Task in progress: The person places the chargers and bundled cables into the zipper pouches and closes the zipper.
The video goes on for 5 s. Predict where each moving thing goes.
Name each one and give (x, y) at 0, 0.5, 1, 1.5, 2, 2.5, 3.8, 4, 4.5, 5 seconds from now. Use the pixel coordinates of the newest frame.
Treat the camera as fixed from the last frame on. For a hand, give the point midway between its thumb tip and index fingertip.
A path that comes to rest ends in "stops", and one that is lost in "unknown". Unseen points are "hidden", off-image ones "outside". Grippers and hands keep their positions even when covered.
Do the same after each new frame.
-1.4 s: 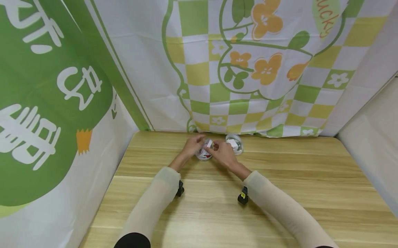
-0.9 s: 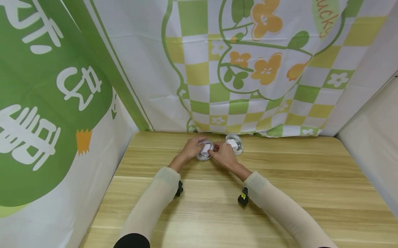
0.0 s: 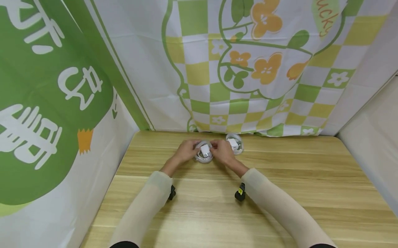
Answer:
left hand: (196, 144) (197, 150) (196, 146) (203, 145) (200, 147) (199, 148) (205, 151) stops
right hand: (205, 145) (203, 144) (205, 144) (208, 151) (207, 149) (207, 149) (210, 162) (209, 164) (206, 164) (204, 165)

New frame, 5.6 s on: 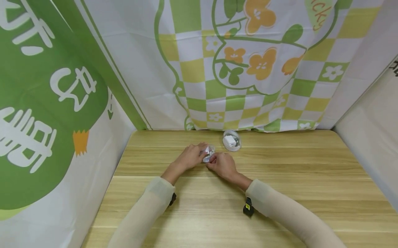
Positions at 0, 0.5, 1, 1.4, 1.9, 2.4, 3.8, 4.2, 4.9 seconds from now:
left hand: (202, 148) (202, 148) (202, 147) (202, 148) (203, 149) (203, 149) (207, 155) stops
right hand: (204, 162) (205, 162) (205, 161) (206, 160) (213, 155) (213, 156) (212, 161) (214, 157) (215, 154)

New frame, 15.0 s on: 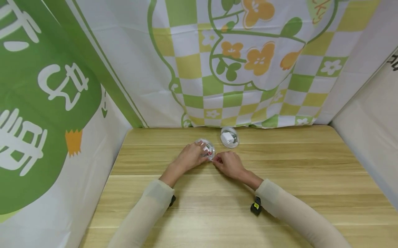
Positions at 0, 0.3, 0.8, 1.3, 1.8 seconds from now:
right hand: (208, 161) (209, 159) (213, 154) stops

